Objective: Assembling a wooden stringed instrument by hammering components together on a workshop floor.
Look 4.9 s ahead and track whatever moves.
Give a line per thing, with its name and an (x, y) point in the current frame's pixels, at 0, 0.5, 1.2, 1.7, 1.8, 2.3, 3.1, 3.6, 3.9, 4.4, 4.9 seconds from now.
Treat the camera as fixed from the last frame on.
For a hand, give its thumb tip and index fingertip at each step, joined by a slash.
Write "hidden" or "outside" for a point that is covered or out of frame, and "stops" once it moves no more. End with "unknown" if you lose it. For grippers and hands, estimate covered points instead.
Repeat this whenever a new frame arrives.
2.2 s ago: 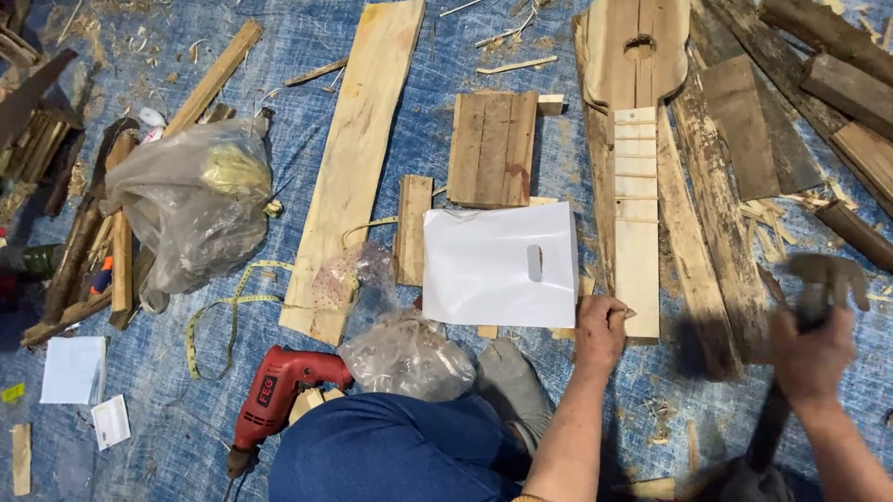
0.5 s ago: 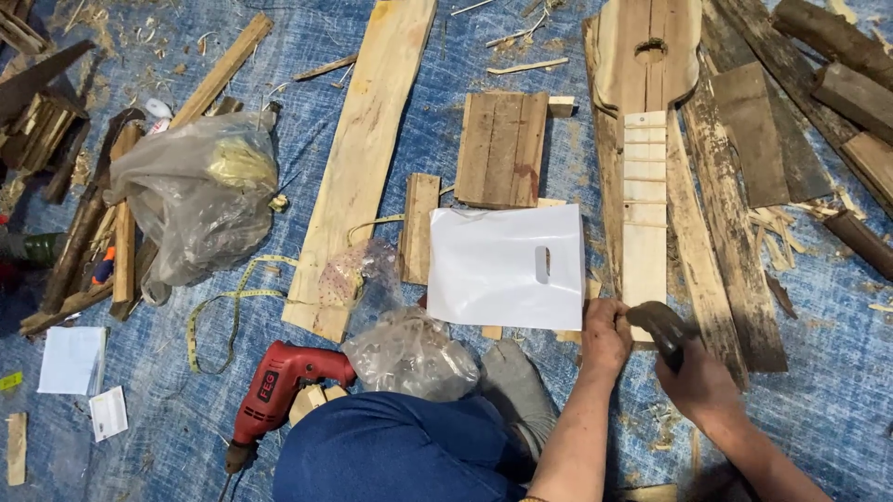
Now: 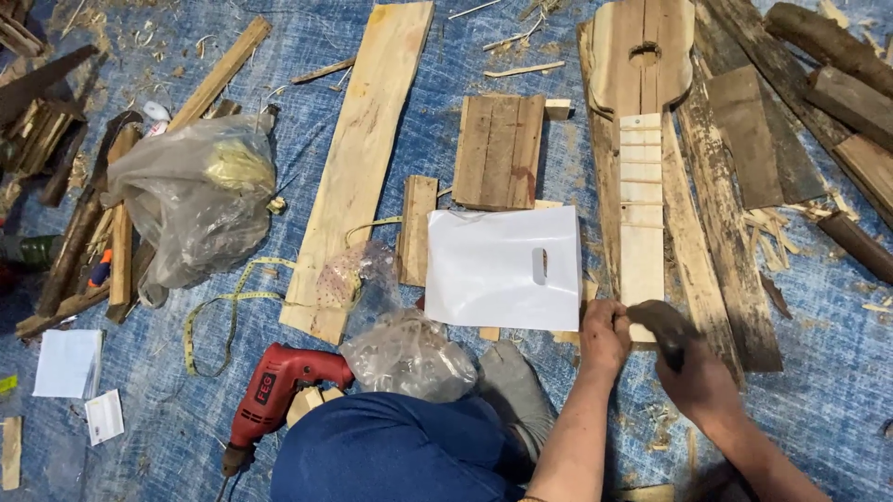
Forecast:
claw hammer: (673, 349) (668, 345) (681, 346) (678, 349) (681, 348) (686, 347) (670, 351) (676, 350) (673, 348) (676, 348) (701, 343)
left hand: (623, 320)/(623, 318) (625, 324)/(622, 314) (629, 319)/(622, 317) (626, 324)/(624, 324) (629, 320)/(624, 323) (636, 317)/(627, 322) (624, 324)/(624, 321) (626, 323)/(622, 305) (624, 324)/(620, 304) (626, 323)/(622, 305) (641, 323)/(621, 304)
right hand: (667, 361)/(674, 353) (660, 362)/(675, 352) (669, 359)/(678, 336) (668, 362)/(673, 338) (670, 361)/(667, 329) (675, 367)/(684, 351) (664, 367)/(686, 372) (668, 364)/(689, 360) (666, 362)/(684, 352) (666, 361)/(686, 355) (686, 354)/(703, 349)

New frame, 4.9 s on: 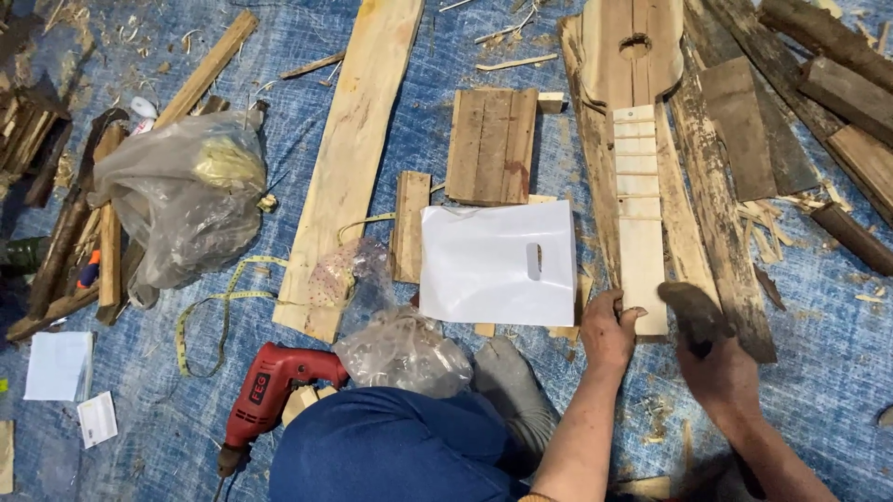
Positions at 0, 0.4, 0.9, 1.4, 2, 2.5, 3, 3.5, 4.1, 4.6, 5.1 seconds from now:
claw hammer: (699, 332) (792, 328) (797, 335) stops
small wooden guitar: (635, 138) (635, 137) (636, 136) (637, 134) (628, 138) (631, 137) (632, 141) (635, 130) (632, 146) (603, 146) (555, 181)
left hand: (639, 314)/(619, 295) (641, 324)/(616, 296) (636, 326)/(615, 292) (634, 325)/(618, 281) (636, 326)/(610, 289) (632, 331)/(622, 305) (598, 288)/(598, 288) (631, 223)/(632, 238) (654, 215)/(625, 229) (641, 225)/(635, 221) (601, 243)/(590, 243)
right hand: (684, 344)/(701, 338) (760, 328)/(797, 353) (770, 333)/(810, 345) (787, 340)/(822, 346) (662, 273)/(672, 274) (649, 268)/(651, 275) (651, 279)/(643, 284) (662, 289)/(644, 271) (671, 297)/(657, 283) (676, 306)/(663, 287) (639, 306)/(642, 289)

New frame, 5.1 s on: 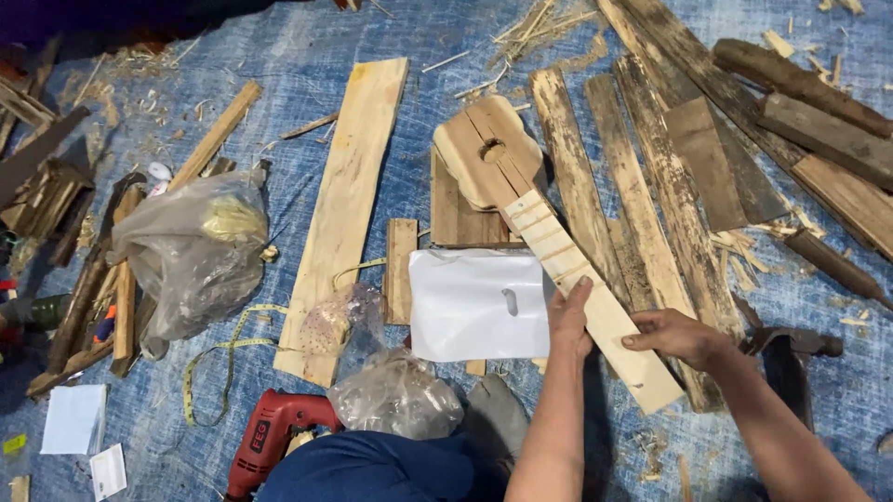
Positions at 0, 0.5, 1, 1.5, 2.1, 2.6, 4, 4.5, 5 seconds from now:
claw hammer: (787, 372) (787, 372) (787, 372) (787, 372) (787, 372) (787, 372) (792, 368) (763, 351) (668, 365)
small wooden guitar: (539, 222) (550, 211) (547, 211) (552, 205) (612, 192) (605, 185) (611, 174) stops
left hand: (588, 280)/(579, 279) (614, 282)/(591, 280) (608, 284)/(587, 282) (592, 273)/(572, 263) (627, 254)/(599, 255) (594, 287)/(581, 279) (627, 312)/(602, 312) (626, 313)/(596, 312) (626, 315)/(593, 309)
right hand: (631, 341)/(635, 323) (633, 329)/(634, 312) (633, 321)/(638, 308) (624, 317)/(638, 310) (636, 314)/(650, 314) (629, 308)/(642, 303) (779, 383)/(826, 371) (744, 368)/(763, 369) (661, 389)/(677, 363)

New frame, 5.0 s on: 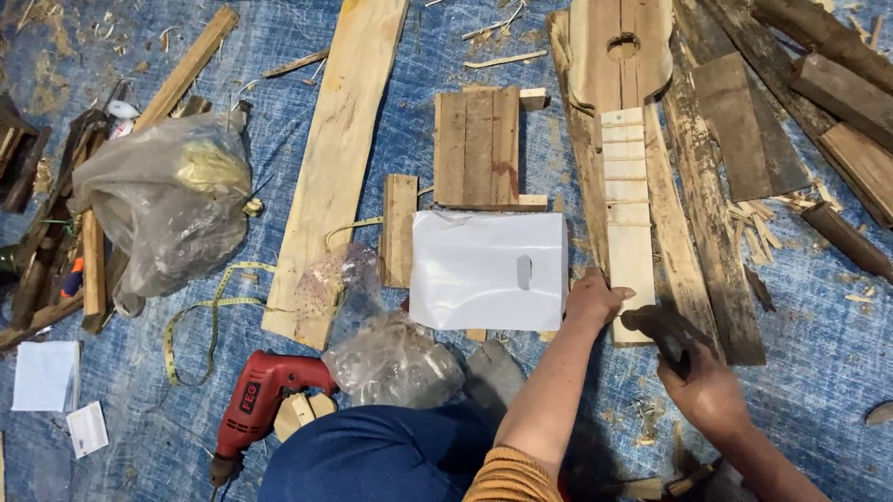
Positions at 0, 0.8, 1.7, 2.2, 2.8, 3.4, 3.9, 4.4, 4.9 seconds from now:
right hand: (663, 368)/(680, 342) (673, 369)/(686, 354) (672, 368)/(684, 353) (671, 376)/(686, 353) (681, 378)/(695, 358) (675, 367)/(682, 343) (669, 364)/(682, 349) (670, 364)/(683, 351) (670, 364)/(684, 338)

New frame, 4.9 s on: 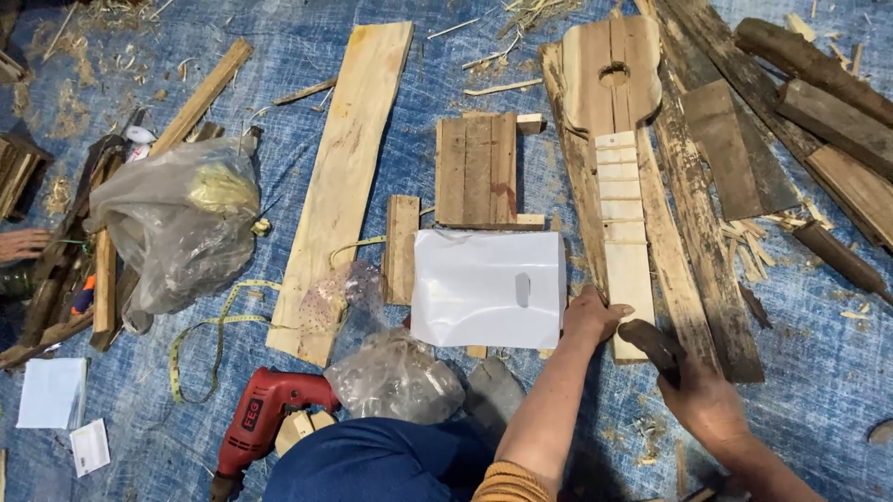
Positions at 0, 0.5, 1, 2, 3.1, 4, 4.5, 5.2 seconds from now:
claw hammer: (664, 357) (670, 358) (678, 355) (686, 360) (669, 357) (695, 366) (666, 353) (687, 354)
right hand: (667, 380)/(680, 354) (668, 385)/(682, 373) (672, 380)/(684, 369) (678, 377)/(687, 370) (668, 380)/(682, 369) (691, 385)/(698, 366) (673, 383)/(680, 353) (683, 380)/(698, 361)

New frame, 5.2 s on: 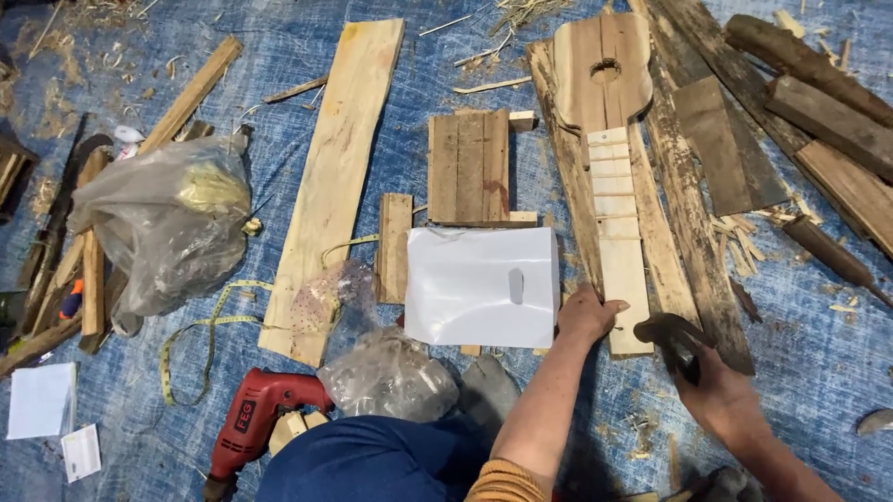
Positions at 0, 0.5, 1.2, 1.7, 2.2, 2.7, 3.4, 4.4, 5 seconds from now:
claw hammer: (682, 351) (681, 353) (665, 352) (664, 353) (662, 356) (757, 341) (763, 359) stops
right hand: (679, 376)/(693, 358) (677, 376)/(693, 360) (668, 378)/(677, 365) (666, 379)/(675, 371) (662, 378)/(669, 364) (737, 354)/(768, 371) (633, 338)/(625, 329) (617, 323)/(625, 329) (653, 331)/(655, 328)

